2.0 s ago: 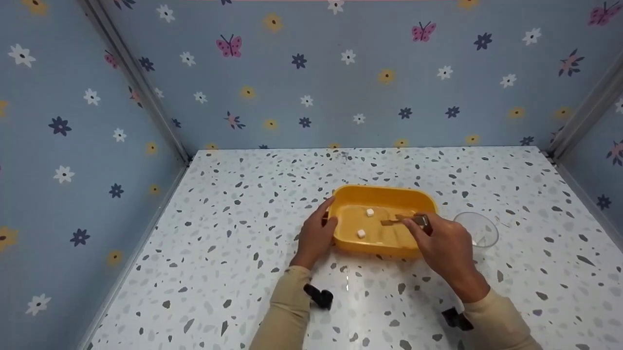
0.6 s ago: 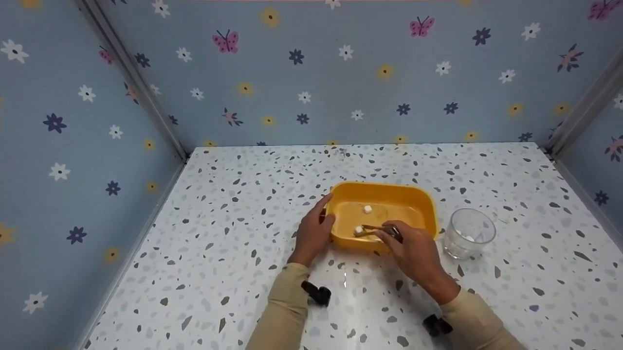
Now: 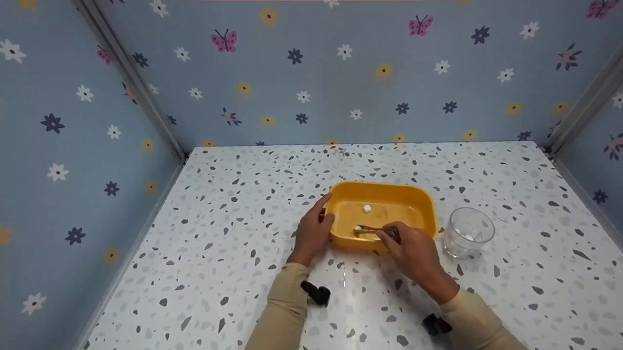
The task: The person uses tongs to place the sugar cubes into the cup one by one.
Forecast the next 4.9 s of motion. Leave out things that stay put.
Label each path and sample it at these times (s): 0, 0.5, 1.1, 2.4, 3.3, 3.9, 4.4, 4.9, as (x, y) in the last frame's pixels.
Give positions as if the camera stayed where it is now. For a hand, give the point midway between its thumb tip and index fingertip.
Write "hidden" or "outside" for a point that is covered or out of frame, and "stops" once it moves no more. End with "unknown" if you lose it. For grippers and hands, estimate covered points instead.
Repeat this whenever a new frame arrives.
metal tongs: (377, 230) (379, 230) (396, 219) (428, 207) (457, 201) (493, 201) (489, 205) (488, 210)
white sugar cube: (357, 228) (360, 229) (375, 219) (403, 209) hidden hidden hidden (469, 226)
right hand: (373, 227) (376, 226) (396, 219) (428, 202) (461, 196) (498, 197) (495, 202) (491, 203)

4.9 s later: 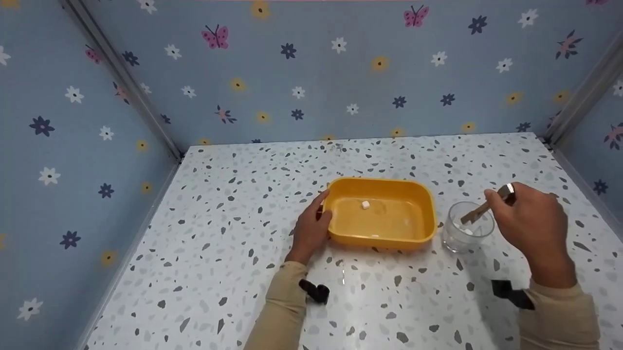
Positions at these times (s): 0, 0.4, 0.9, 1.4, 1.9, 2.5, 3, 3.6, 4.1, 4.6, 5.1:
metal tongs: (487, 205) (486, 206) (484, 206) (481, 209) (482, 203) (485, 197) (463, 197) (450, 199) (427, 203) (403, 209) (387, 208)
right hand: (489, 198) (488, 198) (485, 198) (483, 199) (489, 196) (490, 192) (468, 191) (450, 192) (427, 196) (403, 203) (385, 203)

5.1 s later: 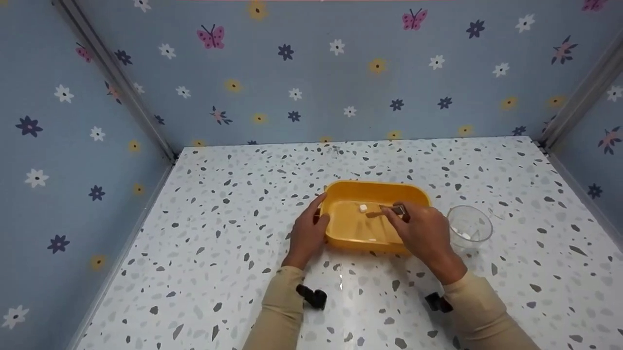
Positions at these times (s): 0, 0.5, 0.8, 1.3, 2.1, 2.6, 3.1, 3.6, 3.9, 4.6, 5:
white sugar cube: (363, 208) (363, 208) (363, 208) (363, 208) (363, 208) (363, 208) (362, 208) (365, 209) (367, 212) (373, 214) (376, 213)

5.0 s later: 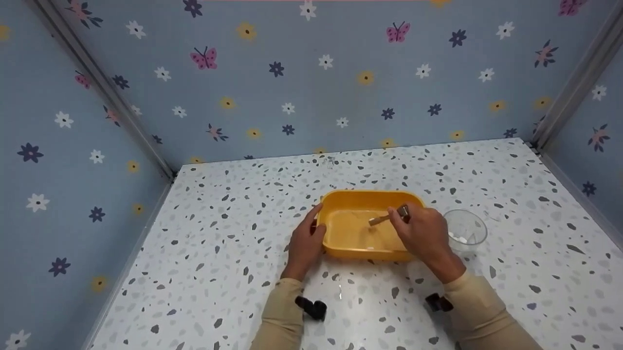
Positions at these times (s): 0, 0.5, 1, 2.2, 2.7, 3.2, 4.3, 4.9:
metal tongs: (388, 216) (395, 213) (402, 211) (434, 201) (456, 200) (470, 199) (474, 211) (470, 214)
white sugar cube: (372, 221) (378, 219) (383, 217) (411, 208) hidden hidden (457, 230) hidden
right hand: (389, 211) (398, 208) (404, 203) (437, 193) (460, 192) (477, 193) (478, 200) (471, 203)

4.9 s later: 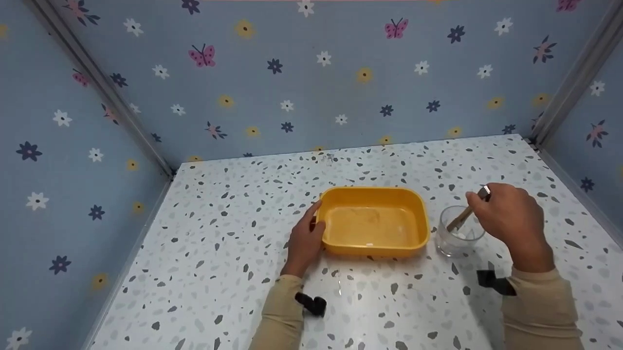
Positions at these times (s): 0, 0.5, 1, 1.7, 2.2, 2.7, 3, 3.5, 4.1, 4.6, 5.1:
metal tongs: (468, 210) (470, 210) (470, 209) (469, 205) (475, 201) (464, 202) (447, 212) (430, 220) (424, 225) (412, 235) (410, 248)
right hand: (469, 199) (471, 199) (473, 197) (480, 194) (488, 193) (476, 197) (456, 203) (435, 208) (426, 211) (413, 222) (407, 229)

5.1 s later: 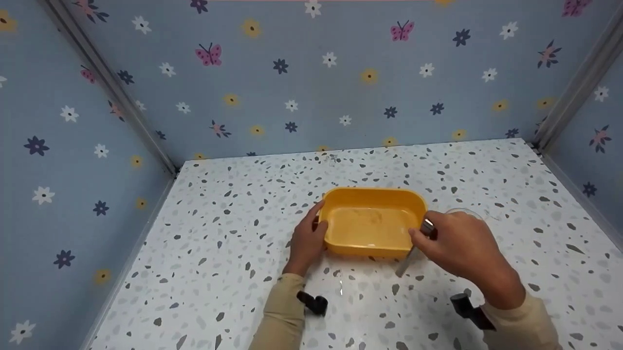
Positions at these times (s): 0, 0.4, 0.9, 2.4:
metal tongs: (413, 249) (410, 268) (398, 279) (359, 278)
right hand: (410, 230) (402, 245) (388, 256) (353, 276)

